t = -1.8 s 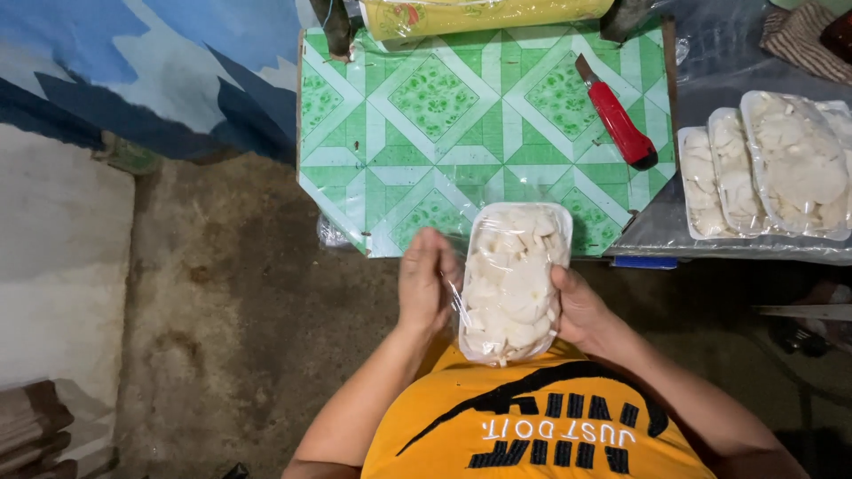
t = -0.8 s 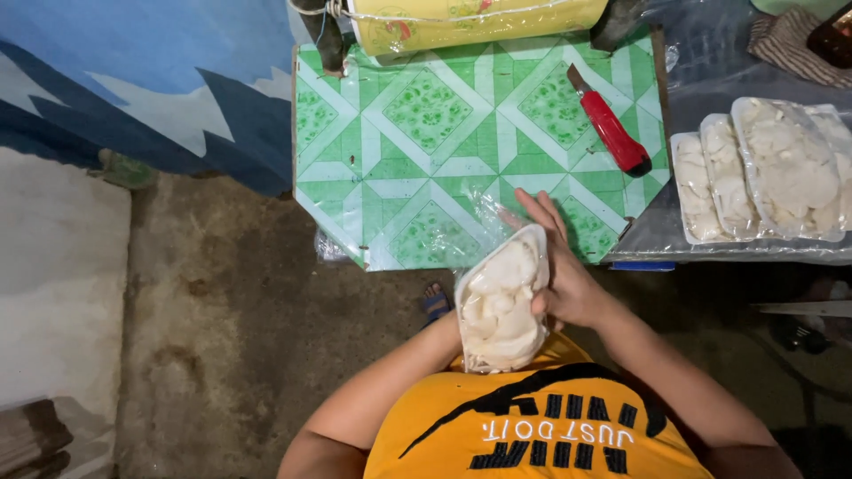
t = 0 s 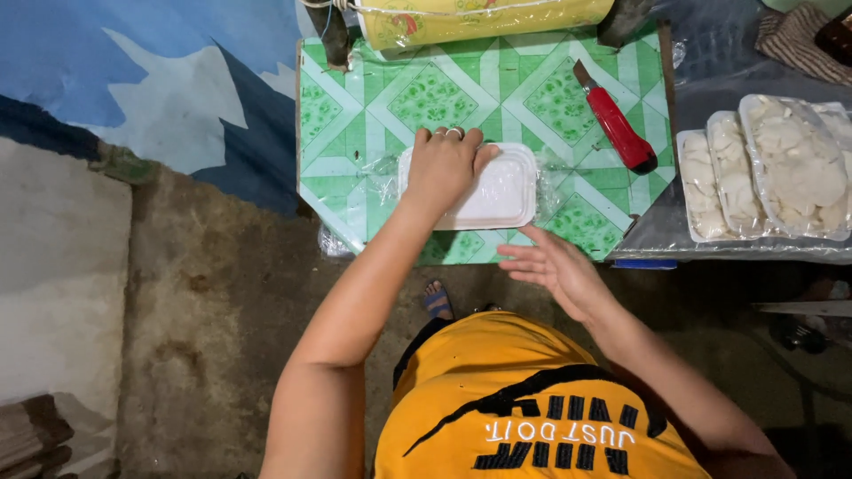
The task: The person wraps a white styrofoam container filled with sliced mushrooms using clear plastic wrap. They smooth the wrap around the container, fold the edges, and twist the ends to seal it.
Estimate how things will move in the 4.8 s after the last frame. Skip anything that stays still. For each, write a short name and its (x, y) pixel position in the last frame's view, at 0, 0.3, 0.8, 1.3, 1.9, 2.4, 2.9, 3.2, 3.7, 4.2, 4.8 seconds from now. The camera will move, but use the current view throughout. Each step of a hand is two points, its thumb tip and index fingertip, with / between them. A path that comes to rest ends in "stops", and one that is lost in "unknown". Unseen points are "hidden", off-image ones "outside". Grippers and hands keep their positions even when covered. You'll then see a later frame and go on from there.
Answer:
left hand: (492, 149)/(472, 148) (483, 145)/(496, 132) (494, 140)/(502, 136) (492, 135)/(499, 152) (497, 148)/(501, 161) (501, 160)/(503, 165) (536, 195)/(514, 155) (536, 191)/(513, 157) (535, 189)/(513, 157) (529, 183)/(513, 158) (527, 178)/(512, 155)
right hand: (540, 231)/(517, 227) (545, 242)/(536, 221) (539, 201)/(563, 178) (516, 283)/(524, 290) (519, 339)/(508, 333) (532, 207)/(528, 205) (567, 159)/(585, 127) (597, 189)/(605, 188) (548, 225)/(570, 215) (541, 196)/(539, 212) (551, 202)/(547, 218)

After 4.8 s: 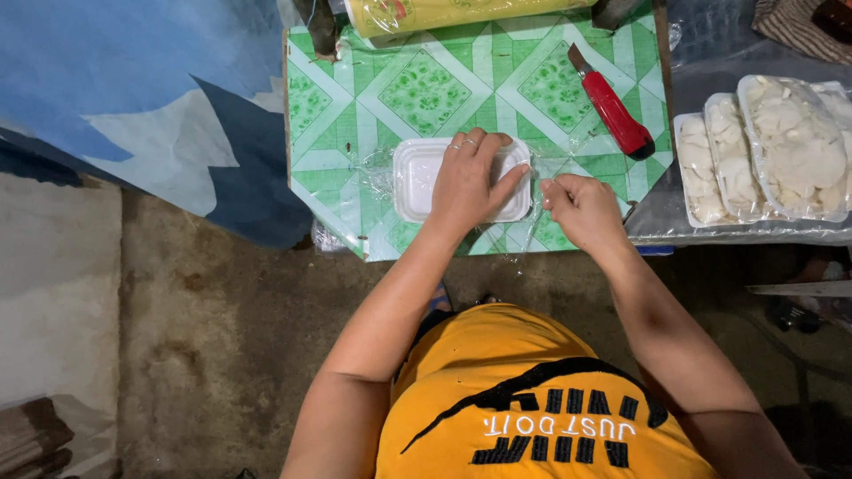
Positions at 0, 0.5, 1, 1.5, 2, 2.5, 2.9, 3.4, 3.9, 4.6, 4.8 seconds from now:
left hand: (524, 167)/(508, 143) (521, 158)/(509, 144) (524, 159)/(509, 144) (527, 165)/(509, 146) (533, 181)/(510, 144) stops
right hand: (548, 190)/(544, 207) (580, 195)/(576, 214) (553, 195)/(568, 176) (582, 164)/(584, 160) (588, 154)/(588, 148) (513, 245)/(514, 196) (503, 281)/(499, 225) (523, 257)/(521, 256) (511, 266)/(534, 232) (500, 330)/(500, 322) (522, 262)/(527, 258)

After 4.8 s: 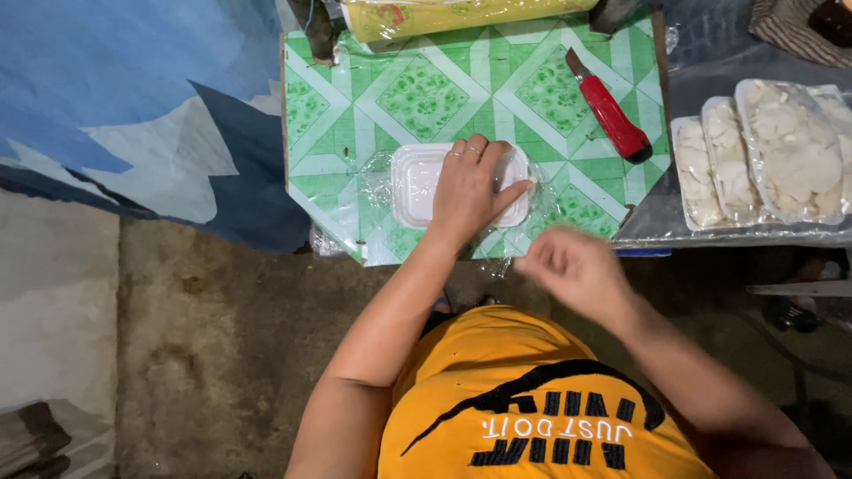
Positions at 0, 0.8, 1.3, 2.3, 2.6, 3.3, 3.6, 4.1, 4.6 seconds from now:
left hand: (530, 186)/(506, 151) (532, 181)/(504, 152) (528, 178)/(505, 155) (512, 159)/(505, 153) (521, 173)/(506, 152) (517, 188)/(527, 183) (521, 209)/(515, 212) (526, 208)/(495, 219) (527, 204)/(497, 215)
right hand: (520, 266)/(525, 262) (544, 186)/(538, 172) (574, 143)/(571, 148) (554, 171)/(579, 116) (571, 161)/(558, 151) (580, 198)/(557, 188) (589, 204)/(554, 206) (590, 225)/(559, 227) (555, 267)/(550, 231)

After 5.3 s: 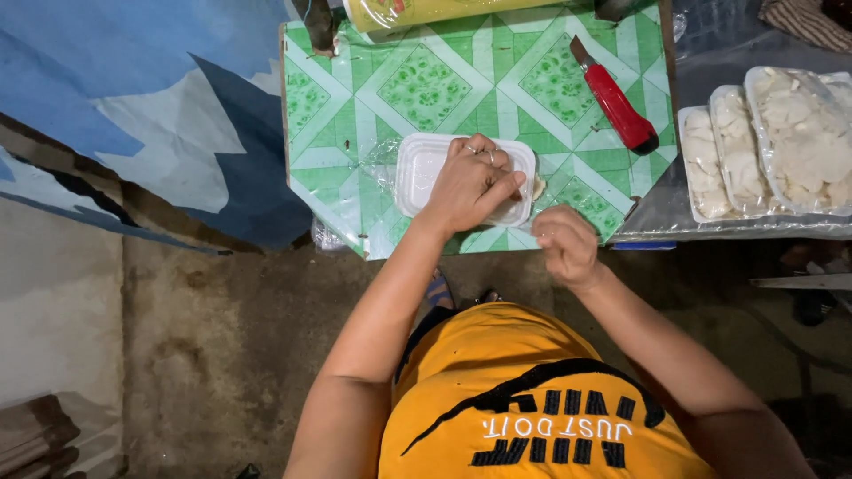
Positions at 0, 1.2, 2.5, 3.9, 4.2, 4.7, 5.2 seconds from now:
left hand: (525, 178)/(506, 202) (520, 178)/(507, 187) (497, 152)/(508, 149) (322, 176)/(327, 157) (318, 238)/(323, 218) (337, 259)/(334, 259) (388, 171)/(395, 139)
right hand: (537, 241)/(530, 237) (602, 177)/(587, 196) (577, 157)/(581, 171) (418, 237)/(416, 131) (418, 235)/(420, 132) (425, 252)/(417, 134) (405, 217)/(414, 118)

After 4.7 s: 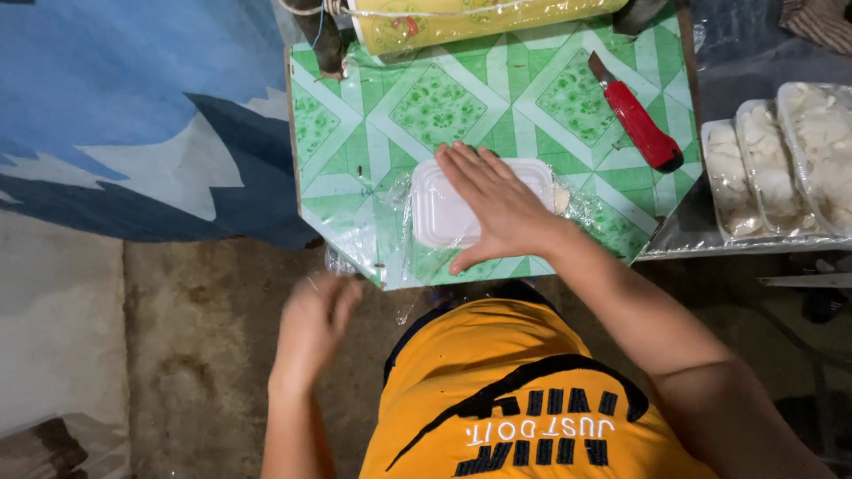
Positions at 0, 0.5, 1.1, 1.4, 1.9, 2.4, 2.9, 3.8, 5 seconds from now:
left hand: (356, 292)/(352, 291) (408, 201)/(414, 165) (376, 176)/(379, 166) (346, 164)/(356, 154) (403, 193)/(398, 150) (361, 188)/(364, 155) (363, 158)/(369, 156) (344, 191)/(347, 183) (309, 201)/(312, 209)
right hand: (449, 283)/(437, 160) (428, 248)/(435, 145) (427, 246)/(434, 148) (422, 229)/(442, 139) (423, 222)/(441, 140) (425, 223)/(441, 141) (424, 224)/(440, 142) (444, 171)/(437, 133) (433, 195)/(413, 159)

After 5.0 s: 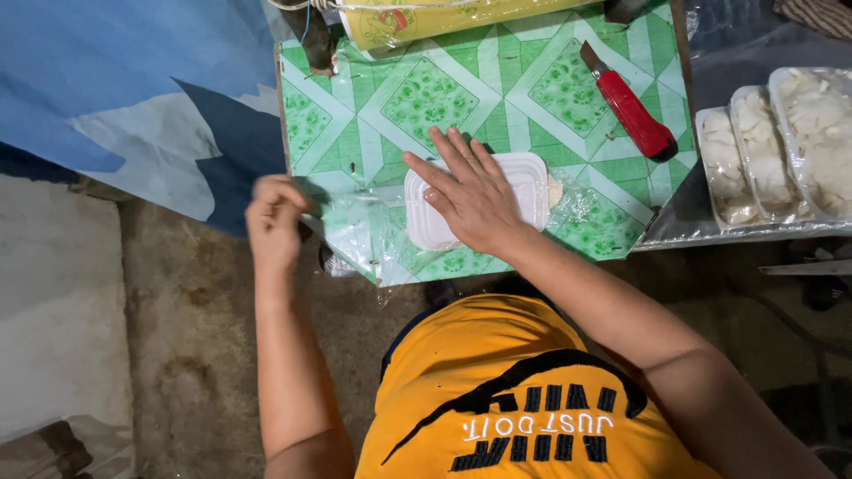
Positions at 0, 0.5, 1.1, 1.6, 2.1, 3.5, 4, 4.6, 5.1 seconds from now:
left hand: (301, 200)/(304, 208) (390, 192)/(394, 196) (402, 218)/(398, 188) (344, 229)/(343, 240) (350, 219)/(354, 232) (357, 219)/(365, 219) (363, 262)/(364, 266) (402, 308)/(382, 272) (335, 236)/(340, 235)
right hand: (424, 191)/(404, 155) (422, 194)/(404, 155) (419, 192)/(403, 154) (419, 198)/(401, 158) (400, 196)/(386, 150) (404, 218)/(399, 150) (427, 210)/(400, 182) (450, 283)/(396, 223) (445, 268)/(412, 225)

